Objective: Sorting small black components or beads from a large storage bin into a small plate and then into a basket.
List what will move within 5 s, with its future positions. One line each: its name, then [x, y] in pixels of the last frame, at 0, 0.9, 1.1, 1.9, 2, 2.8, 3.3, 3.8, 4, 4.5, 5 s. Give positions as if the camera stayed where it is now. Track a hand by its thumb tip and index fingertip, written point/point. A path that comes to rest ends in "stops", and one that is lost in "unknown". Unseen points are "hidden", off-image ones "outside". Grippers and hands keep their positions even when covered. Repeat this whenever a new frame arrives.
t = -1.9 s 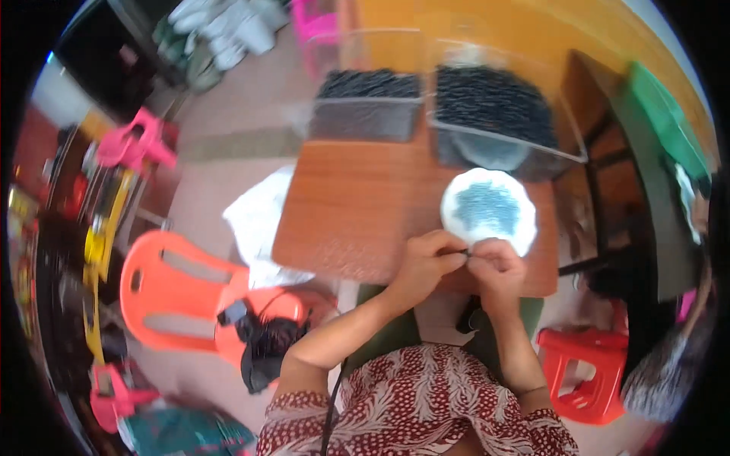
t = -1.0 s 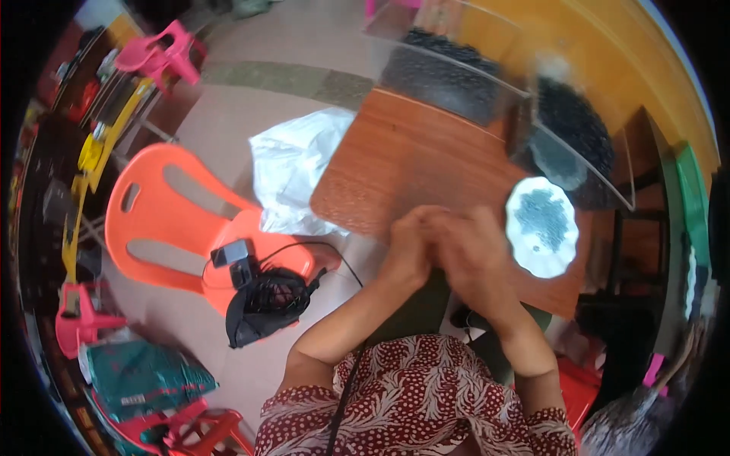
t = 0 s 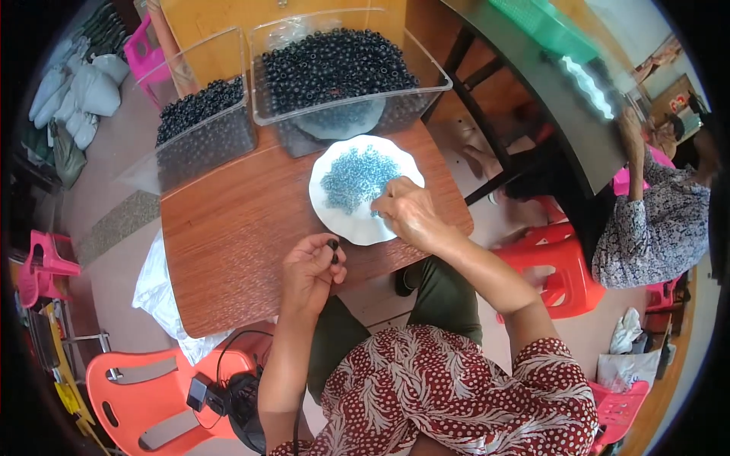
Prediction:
small black bead: [333, 244] [328, 250] [331, 247] [330, 246] [332, 242] [342, 242] [340, 247] [332, 233] [334, 233] [339, 224] [354, 228]
small black bead: [334, 259] [330, 264] [333, 261] [332, 261] [332, 257] [344, 257] [345, 262] [338, 248] [340, 250] [348, 237] [390, 212]
tiny blue spring: hidden hidden [370, 196] [365, 202] [366, 206] [346, 247] hidden hidden hidden hidden hidden
left hand: [327, 244]/[332, 238] [321, 251]/[329, 243] [324, 248]/[330, 240] [325, 246]/[329, 240] [326, 242]/[330, 237] [336, 243]/[341, 237] [338, 245]/[343, 240] [326, 236]/[330, 228] [329, 236]/[331, 230] [337, 227]/[338, 221] [349, 230]/[354, 223]
right hand: [387, 208]/[381, 207] [379, 198]/[376, 197] [379, 194]/[379, 193] [373, 206]/[375, 199] [371, 213]/[373, 204] [353, 247]/[353, 243] [346, 248]/[351, 238] [349, 252]/[345, 239] [352, 252]/[347, 241] [359, 237]/[357, 227] [394, 221]/[394, 204]

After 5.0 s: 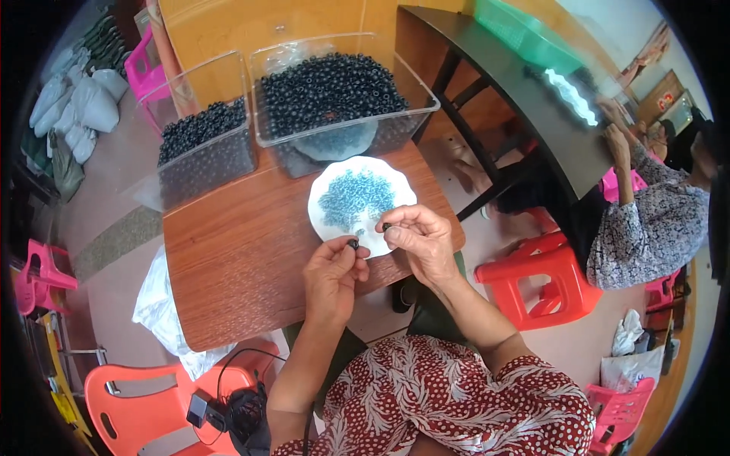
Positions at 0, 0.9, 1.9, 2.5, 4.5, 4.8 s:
small black bead: [352, 244] [372, 244] [386, 255] [402, 255] [410, 251] [410, 252]
small black bead: [387, 227] [398, 232] [409, 246] [417, 249] hidden hidden
left hand: [348, 246]/[353, 239] [370, 247]/[372, 235] [385, 256]/[384, 249] [399, 260]/[401, 249] unknown
right hand: [390, 235]/[389, 220] [405, 237]/[404, 223] [413, 247]/[412, 239] [424, 254]/[424, 243] [423, 256]/[423, 248] [422, 259]/[422, 251]

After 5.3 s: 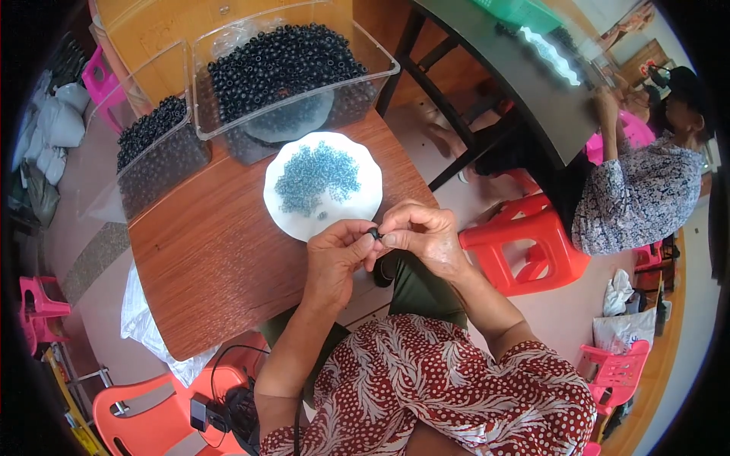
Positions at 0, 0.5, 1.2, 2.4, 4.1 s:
small black bead: [374, 233] [375, 236] [374, 245] [392, 255] [399, 270]
left hand: [371, 236]/[373, 228] [370, 238]/[372, 230] [370, 246]/[372, 240] [407, 262]/[403, 237] [396, 271]/[395, 269]
right hand: [388, 236]/[385, 231] [388, 239]/[380, 224] [386, 252]/[365, 240] [393, 266]/[379, 257] [401, 280]/[398, 277]

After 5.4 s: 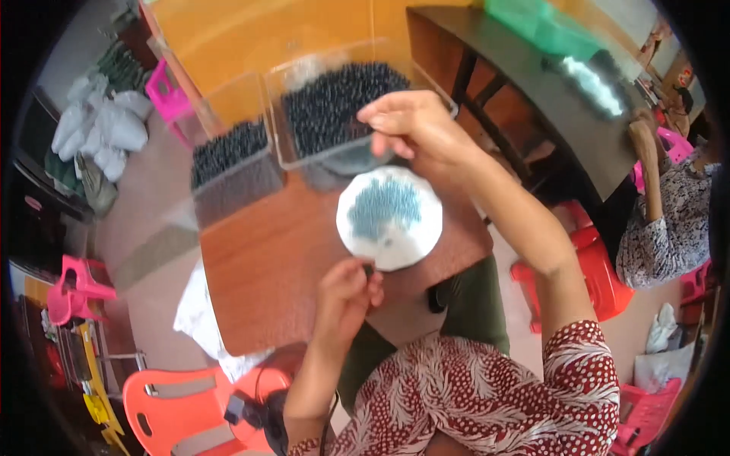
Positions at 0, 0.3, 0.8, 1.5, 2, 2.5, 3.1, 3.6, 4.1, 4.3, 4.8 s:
small black bead: [368, 269] [382, 256] [399, 261] [372, 275] [307, 255] hidden hidden hidden hidden hidden hidden
left hand: [360, 271]/[368, 260] [375, 257]/[383, 251] [388, 258]/[394, 263] [364, 275]/[369, 272] [297, 253]/[304, 246] [207, 179]/[195, 161] [341, 261]/[346, 257] [313, 241]/[314, 235] [312, 94]/[292, 105] [326, 101]/[297, 109] [334, 93]/[329, 112]
right hand: [375, 124]/[365, 124] [411, 235]/[399, 230] [412, 272]/[406, 254] [344, 150]/[352, 119] [460, 261]/[449, 252] [461, 273]/[450, 266] [413, 254]/[405, 245] [393, 122]/[388, 118] [357, 78]/[370, 77] [353, 86]/[371, 83] [343, 92]/[361, 100]

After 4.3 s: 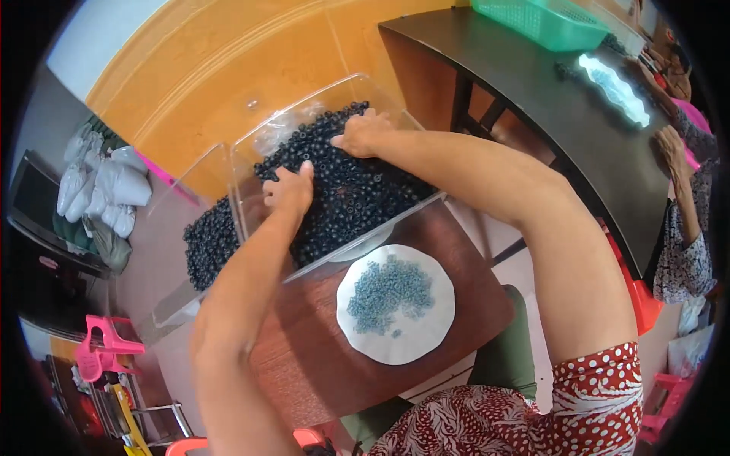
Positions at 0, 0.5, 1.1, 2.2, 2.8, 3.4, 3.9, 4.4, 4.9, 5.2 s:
handful of black beads: hidden [336, 177] [316, 167] [301, 159] [322, 135] [378, 7] outside [576, 0] stops
left hand: [307, 162]/[278, 173] [313, 150]/[315, 168] [294, 129]/[317, 141] [284, 128]/[307, 143] [310, 120]/[327, 133] [357, 18]/[377, 38] outside outside/[549, 12] [540, 10]/outside outside
right hand: [333, 140]/[356, 128] [323, 149]/[348, 149] [289, 144]/[307, 141] [304, 130]/[306, 147] [335, 112]/[339, 140] [390, 19]/[386, 50] outside outside/[544, 19] [567, 23]/[563, 28] [578, 16]/[576, 23]

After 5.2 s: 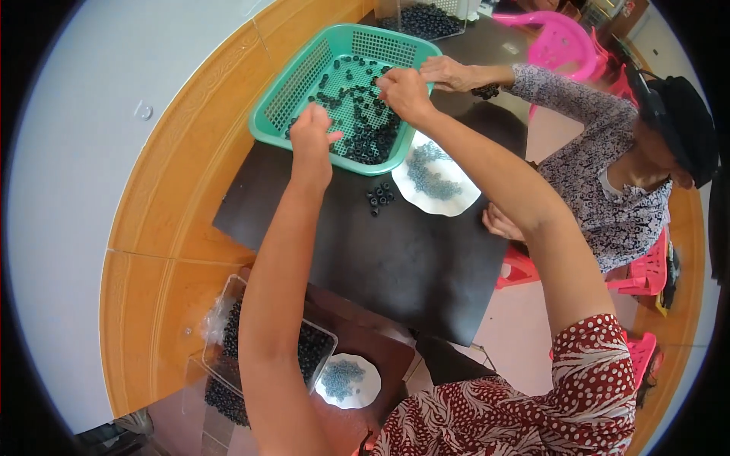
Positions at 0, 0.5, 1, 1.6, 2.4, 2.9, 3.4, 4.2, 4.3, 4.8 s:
left hand: [320, 109]/[323, 103] [225, 290]/[246, 280] outside outside outside [340, 407]/[338, 404] [350, 389]/[346, 387] [343, 389]/[341, 391] stops
right hand: [380, 80]/[380, 86] [367, 86]/[377, 84] [291, 338]/[298, 331] [327, 388]/[323, 382] [364, 379]/[362, 380] [350, 376]/[346, 379] [360, 378]/[357, 378] [349, 386]/[349, 383] stops

